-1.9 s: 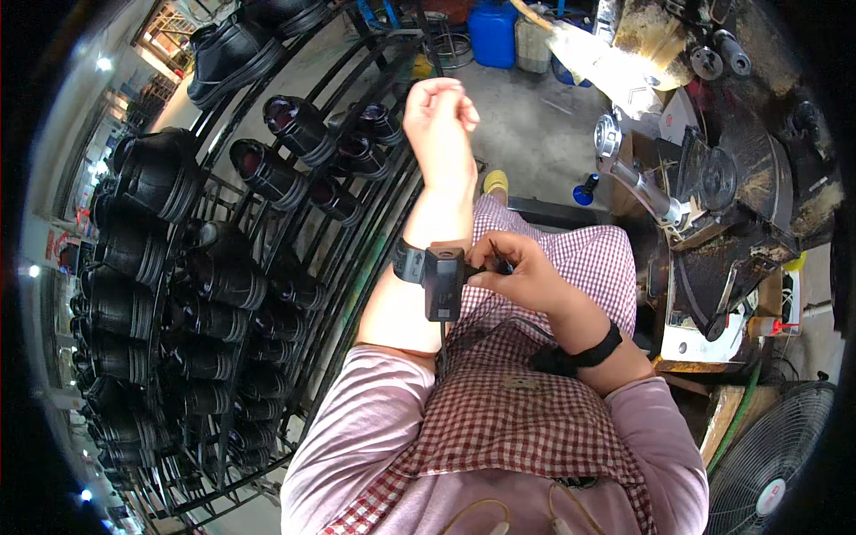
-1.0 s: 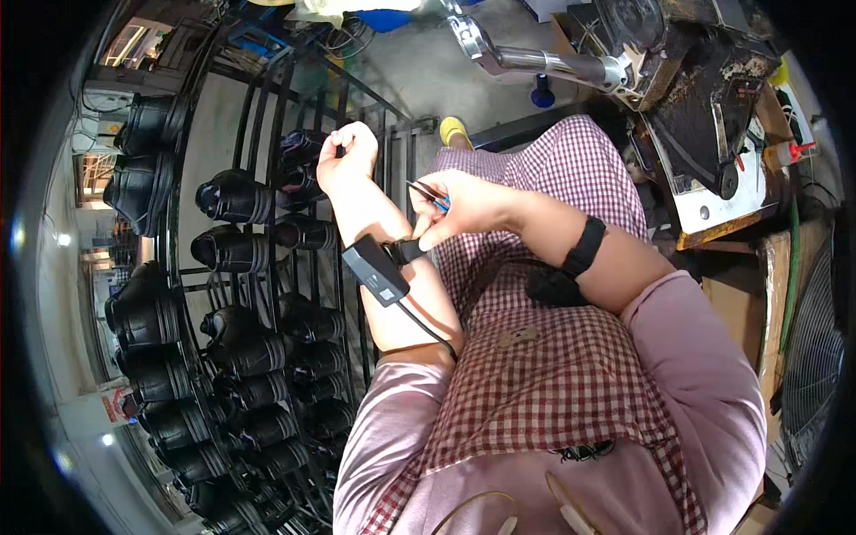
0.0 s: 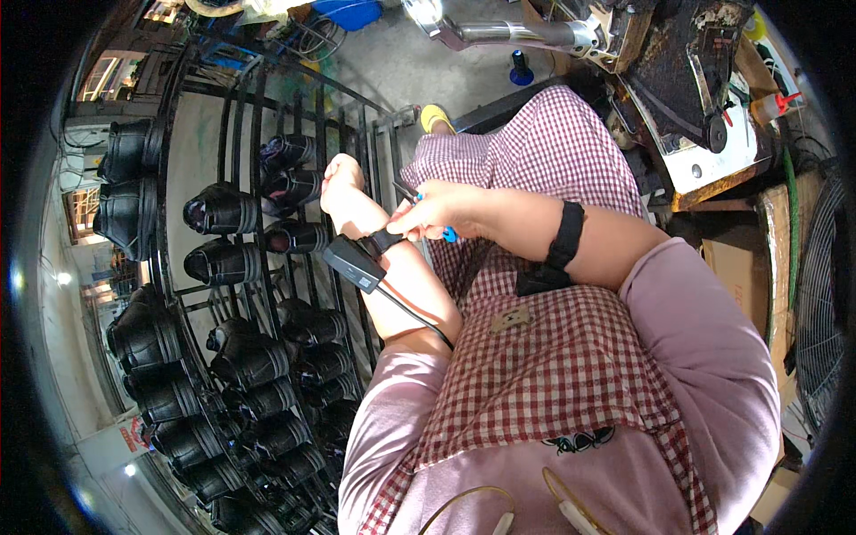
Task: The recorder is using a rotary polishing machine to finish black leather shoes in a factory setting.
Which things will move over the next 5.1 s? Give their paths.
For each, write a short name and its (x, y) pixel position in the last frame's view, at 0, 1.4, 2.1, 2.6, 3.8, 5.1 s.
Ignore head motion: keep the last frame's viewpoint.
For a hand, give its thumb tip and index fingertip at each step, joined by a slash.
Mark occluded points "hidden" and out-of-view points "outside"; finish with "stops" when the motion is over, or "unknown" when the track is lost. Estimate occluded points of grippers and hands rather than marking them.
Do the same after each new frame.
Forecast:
blue-handled thread snips: (423, 207) (409, 187) (417, 380) (427, 359) (398, 283) (443, 188)
left hand: (327, 184)/(329, 194) (334, 200)/(331, 195) (173, 231)/(170, 241) (156, 262)/(159, 270) (142, 285)/(153, 295) (251, 161)/(261, 160)
right hand: (387, 230)/(394, 234) (388, 227)/(390, 223) (390, 349)/(370, 339) (385, 353)/(370, 335) (374, 334)/(372, 315) (424, 223)/(411, 207)

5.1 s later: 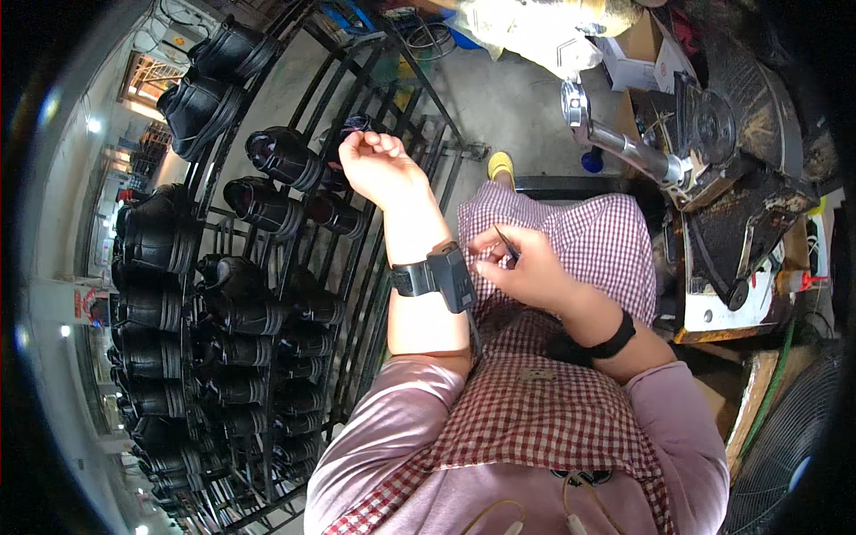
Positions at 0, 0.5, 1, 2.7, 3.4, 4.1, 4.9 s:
black leather shoe: (201, 114) (201, 114) (207, 110) (497, 152) (578, 135) (582, 135) (578, 182)
blue-handled thread snips: (507, 246) (503, 231) hidden (670, 120) (641, 175) (654, 155) (669, 157)
left hand: (351, 133)/(360, 138) (364, 92)/(368, 98) (199, 78)/(192, 98) (468, 170)/(408, 126) (533, 117)/(524, 80) (504, 108)/(506, 97) (569, 232)/(528, 145)
right hand: (477, 268)/(473, 250) (481, 243)/(469, 235) (550, 221)/(524, 216) (649, 98)/(635, 121) (589, 178)/(594, 156) (607, 146)/(614, 134) (635, 140)/(631, 130)

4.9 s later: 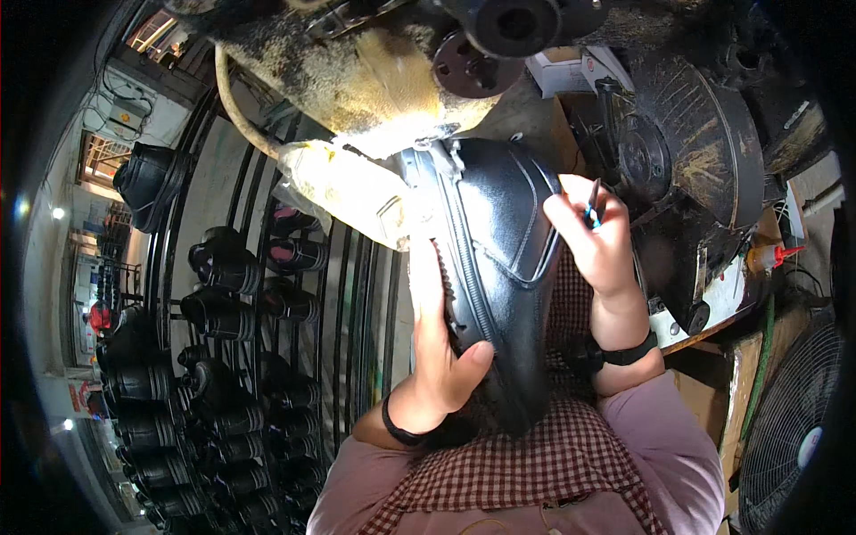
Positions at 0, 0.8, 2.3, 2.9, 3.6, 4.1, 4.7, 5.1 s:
black leather shoe: (492, 261) (481, 235) (504, 257) (509, 262) (488, 205) (473, 213) (354, 259) (211, 267)
blue-handled thread snips: (593, 206) hidden (556, 264) (564, 260) (573, 255) (545, 246) (475, 256) (400, 291)
left hand: (482, 332)/(429, 240) (479, 274)/(424, 176) (446, 216)/(424, 164) (449, 282)/(433, 215) (412, 199)/(410, 167) (394, 213)/(377, 165) (334, 305)/(315, 243) (195, 328)/(201, 266)
right hand: (549, 199)/(544, 185) (534, 179)/(516, 137) (551, 253)/(533, 200) (581, 230)/(548, 203) (590, 217)/(561, 189) (553, 255)/(550, 243) (447, 263)/(445, 243) (416, 298)/(394, 278)

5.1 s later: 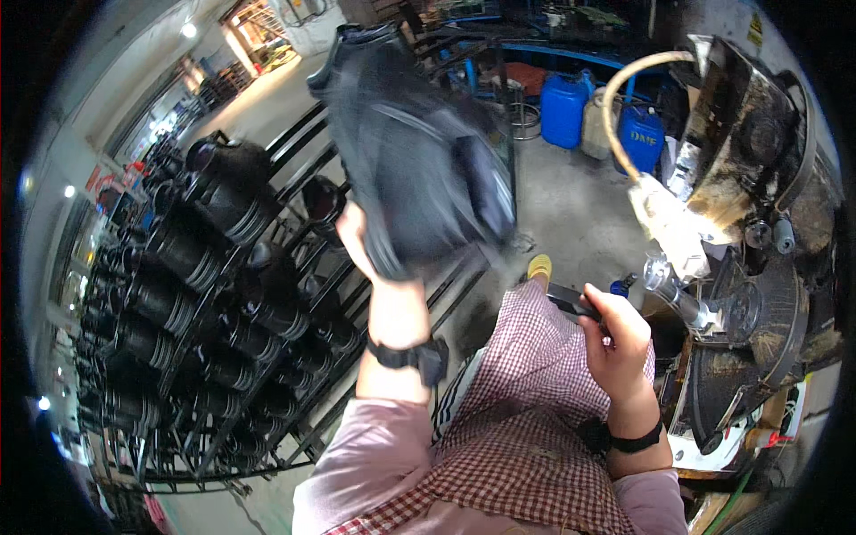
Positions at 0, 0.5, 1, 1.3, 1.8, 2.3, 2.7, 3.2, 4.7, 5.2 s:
black leather shoe: (421, 174) (287, 123) stops
black leather shoe: (364, 51) (364, 51) (376, 71) (560, 265) (520, 275) (506, 277) (584, 276) (615, 285) (638, 297) (632, 320)
blue-handled thread snips: (578, 306) (601, 335) (615, 342) (624, 346) (640, 353) (673, 360) (695, 292) (676, 310) (694, 327) (698, 331)
left hand: (359, 208)/(396, 165) (406, 80)/(438, 75) (460, 96)/(432, 107) (572, 359)/(546, 345) (471, 304)/(504, 284) (466, 307)/(493, 278) (563, 258)/(547, 222) (597, 268)/(580, 230) (598, 253)/(608, 250) (606, 386)/(612, 292)
right hand: (581, 319)/(585, 295) (576, 342)/(600, 289) (601, 322)/(596, 319) (584, 309)/(593, 299) (657, 346)/(640, 294) (705, 348)/(656, 313) (678, 269)/(667, 265) (649, 300)/(656, 290) (668, 307)/(673, 317) (680, 309)/(682, 301)

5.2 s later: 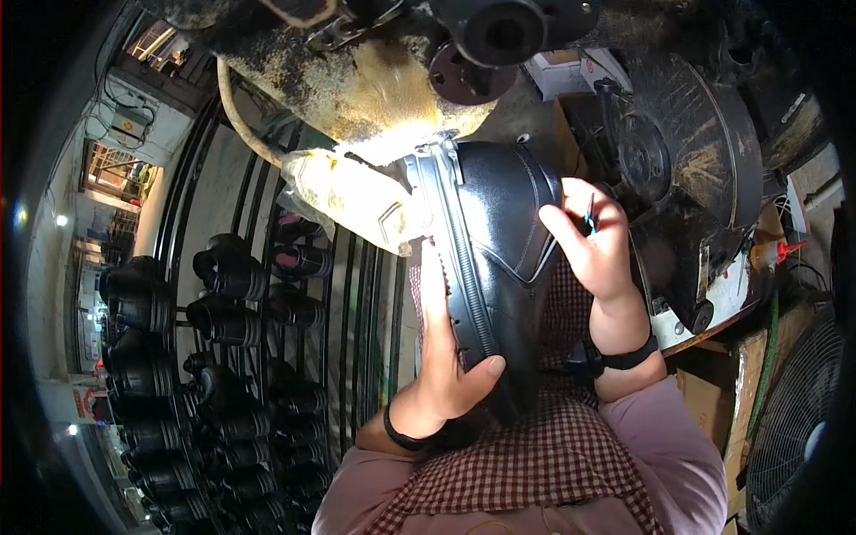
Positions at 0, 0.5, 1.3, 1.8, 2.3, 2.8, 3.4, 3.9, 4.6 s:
black leather shoe: (488, 261) (483, 239) (480, 218) (491, 197) (510, 267) (521, 276) (498, 248) (488, 203) (365, 237)
blue-handled thread snips: (590, 218) (560, 214) hidden hidden hidden hidden hidden (571, 256) (486, 276)
left hand: (497, 352)/(438, 252) (462, 280)/(429, 197) (469, 275)/(415, 179) (413, 173)/(439, 148) (409, 170)/(417, 152) (498, 324)/(447, 231) (435, 239)/(419, 191) (414, 176)/(431, 160) (361, 274)/(315, 240)
right hand: (546, 208)/(546, 197) (565, 175)/(548, 149) (533, 171)/(514, 135) (531, 161)/(521, 147) (553, 248)/(542, 211) (561, 223)/(532, 193) (568, 231)/(539, 198) (585, 215)/(564, 174) (461, 277)/(475, 264)

